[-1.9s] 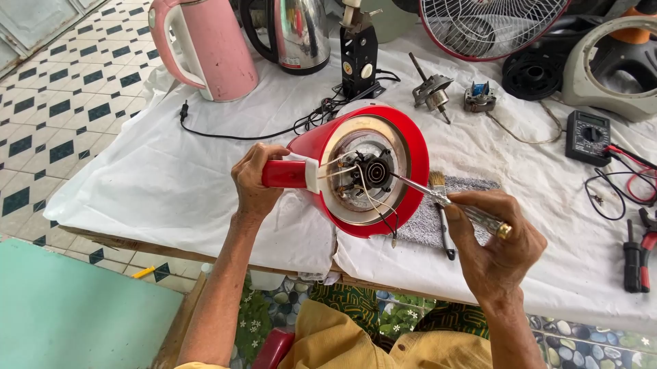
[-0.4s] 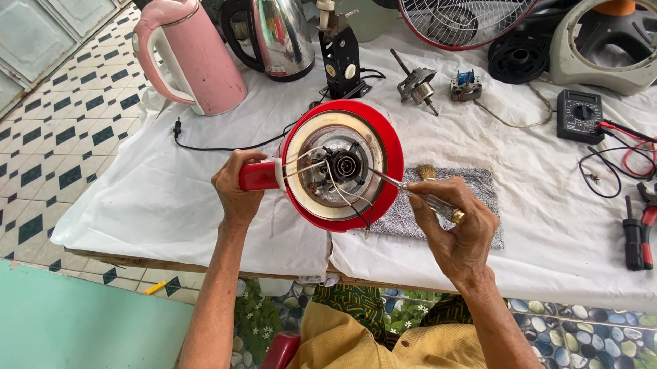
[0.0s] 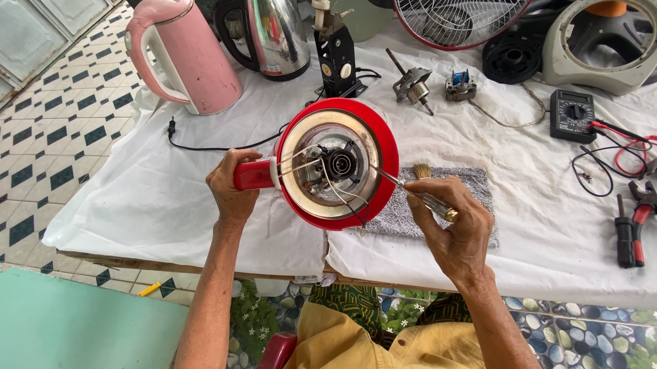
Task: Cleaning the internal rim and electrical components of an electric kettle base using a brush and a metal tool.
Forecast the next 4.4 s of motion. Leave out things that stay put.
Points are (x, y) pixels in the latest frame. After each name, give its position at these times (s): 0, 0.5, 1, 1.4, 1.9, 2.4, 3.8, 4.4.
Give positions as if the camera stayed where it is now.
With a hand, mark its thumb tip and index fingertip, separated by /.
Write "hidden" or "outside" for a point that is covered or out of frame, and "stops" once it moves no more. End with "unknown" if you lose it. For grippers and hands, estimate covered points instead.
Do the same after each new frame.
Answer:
red electric kettle: (333, 164) (332, 164) (331, 164) (328, 163) (321, 160) (319, 161) (343, 167) (342, 166)
clear-handled screwdriver with gold cap: (414, 192) (437, 212) (456, 228) (456, 237) (453, 240) (453, 243) (393, 229) (479, 226)
left hand: (270, 169)/(257, 153) (255, 161)/(259, 156) (266, 155)/(258, 154) (261, 152)/(256, 154) (259, 152)/(253, 156) (262, 153)/(252, 156) (274, 158)/(273, 153) (272, 157)/(273, 153)
right hand: (412, 194)/(409, 188) (436, 222)/(438, 212) (453, 235)/(455, 226) (455, 244)/(455, 236) (453, 248)/(451, 238) (451, 249)/(449, 240) (398, 241)/(395, 232) (488, 231)/(484, 221)

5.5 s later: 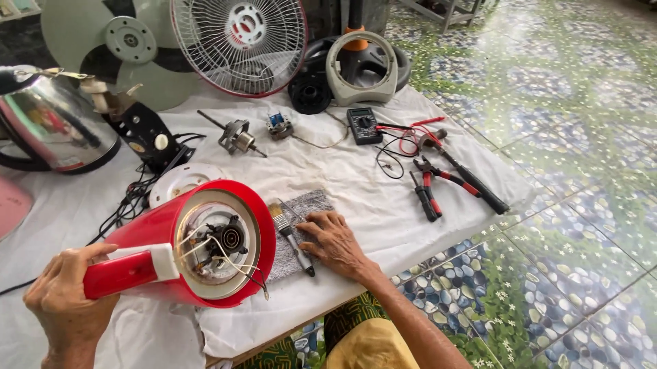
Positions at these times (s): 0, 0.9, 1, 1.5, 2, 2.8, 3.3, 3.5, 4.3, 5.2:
red electric kettle: (190, 246) (200, 258) (203, 260) (204, 260) (179, 236) (178, 242) (173, 258) (172, 263) (178, 266) (181, 269)
clear-handled screwdriver with gold cap: (300, 219) (307, 222) (308, 222) (312, 223) (309, 222) (310, 227) (314, 218) (312, 213) (293, 232) (277, 247)
left hand: (127, 264)/(103, 244) (167, 272)/(172, 272) (168, 275)/(174, 275) (157, 269)/(168, 268) (145, 246)/(151, 245) (149, 259)/(154, 252) (147, 285)/(157, 283) (142, 301)/(156, 285) (145, 323)/(162, 294) (180, 317)/(164, 299)
right hand: (299, 246)/(297, 226) (308, 240)/(306, 219) (312, 237)/(309, 216) (320, 234)/(315, 217) (319, 233)/(313, 218) (315, 239)/(312, 222) (318, 216)/(315, 210) (320, 208)/(316, 206) (300, 230)/(294, 230) (282, 249)/(274, 248)

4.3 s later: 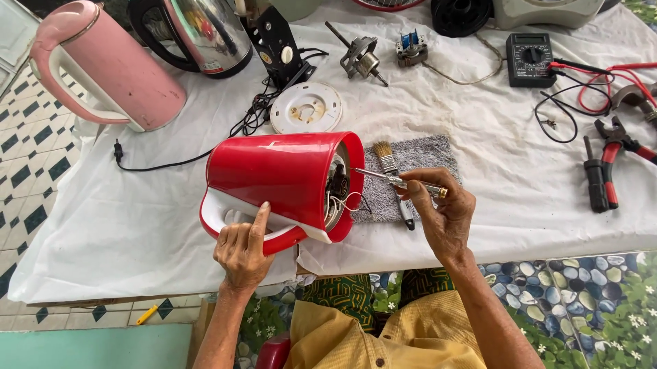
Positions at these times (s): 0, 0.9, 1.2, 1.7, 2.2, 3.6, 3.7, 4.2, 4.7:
red electric kettle: (282, 184) (284, 188) (285, 189) (284, 190) (296, 160) (298, 165) (299, 166) (299, 161) (300, 171)
clear-handled screwdriver with gold cap: (401, 181) (382, 194) (382, 173) (389, 181) (434, 176) (395, 194) (389, 195) (395, 185) (386, 199)
left hand: (251, 226)/(266, 206) (277, 231)/(267, 212) (281, 231)/(268, 214) (264, 231)/(269, 214) (254, 137)/(265, 132) (280, 105)/(284, 90) (281, 104)/(285, 92) (285, 100)/(288, 85) (282, 109)/(273, 112)
right hand: (411, 181)/(404, 179) (387, 198)/(378, 194) (390, 175)/(379, 173) (393, 181)/(385, 178) (448, 181)/(437, 175) (406, 192)/(395, 193) (397, 194)/(388, 194) (407, 182)/(394, 183) (397, 190)/(385, 191)

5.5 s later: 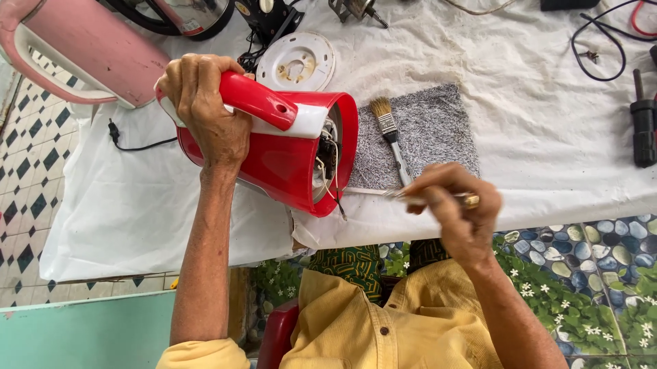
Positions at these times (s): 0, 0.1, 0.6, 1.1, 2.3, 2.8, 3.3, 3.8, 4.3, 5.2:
red electric kettle: (275, 149) (274, 151) (273, 152) (263, 167) (218, 169) (221, 166) stops
clear-handled screwdriver with gold cap: (409, 196) (433, 169) (378, 168) (383, 166) (308, 203) (307, 199) (318, 178) (313, 202) (295, 205) (294, 206)
left hand: (240, 75)/(236, 69) (238, 76)/(235, 76) (245, 75)/(234, 82) (205, 87)/(189, 109) (115, 108)/(103, 131) (119, 102)/(104, 123) (118, 101)/(103, 123) (118, 100)/(105, 121) (122, 100)/(108, 121) (116, 103)/(105, 124)
right hand: (427, 183)/(412, 189) (460, 162)/(443, 163) (377, 168)/(372, 163) (398, 163)/(387, 162) (308, 201)/(304, 202) (312, 201)/(308, 199) (322, 183)/(319, 179) (318, 208)/(315, 203) (299, 209)/(294, 208) (294, 207)/(295, 203)

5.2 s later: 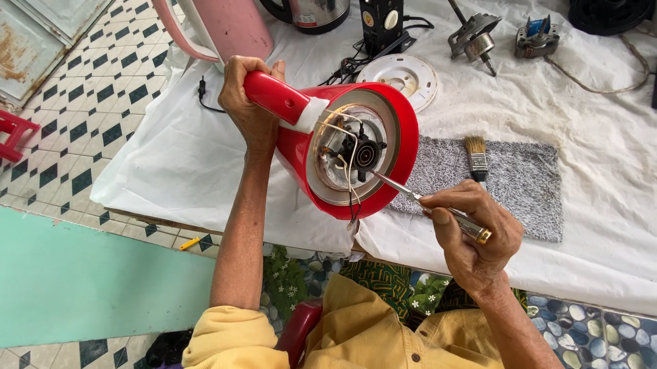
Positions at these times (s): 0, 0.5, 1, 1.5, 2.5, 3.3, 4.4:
clear-handled screwdriver with gold cap: (431, 204) (428, 209) (392, 200) (380, 202) (382, 181) (412, 153) (430, 181)
right hand: (436, 205)/(429, 202) (444, 220)/(439, 212) (394, 203)/(387, 200) (379, 203)/(375, 203) (383, 189)/(378, 184) (423, 150)/(416, 151) (440, 178)/(430, 175)

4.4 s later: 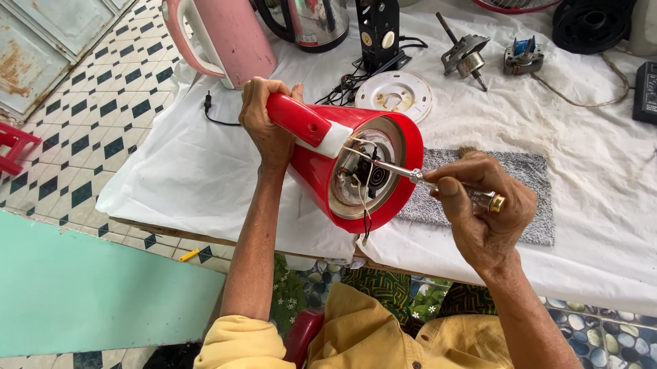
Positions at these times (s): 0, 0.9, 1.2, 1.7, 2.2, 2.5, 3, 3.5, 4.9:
clear-handled screwdriver with gold cap: (433, 182) (415, 175) (408, 173) (407, 174) (404, 187) (411, 185) (403, 188) (392, 201) (384, 213)
right hand: (443, 179)/(433, 177) (412, 170)/(413, 178) (402, 171)/(402, 173) (409, 175)/(404, 179) (400, 179)/(399, 188) (407, 170)/(410, 185) (399, 179)/(401, 189) (386, 203)/(386, 205) (381, 228)/(378, 217)

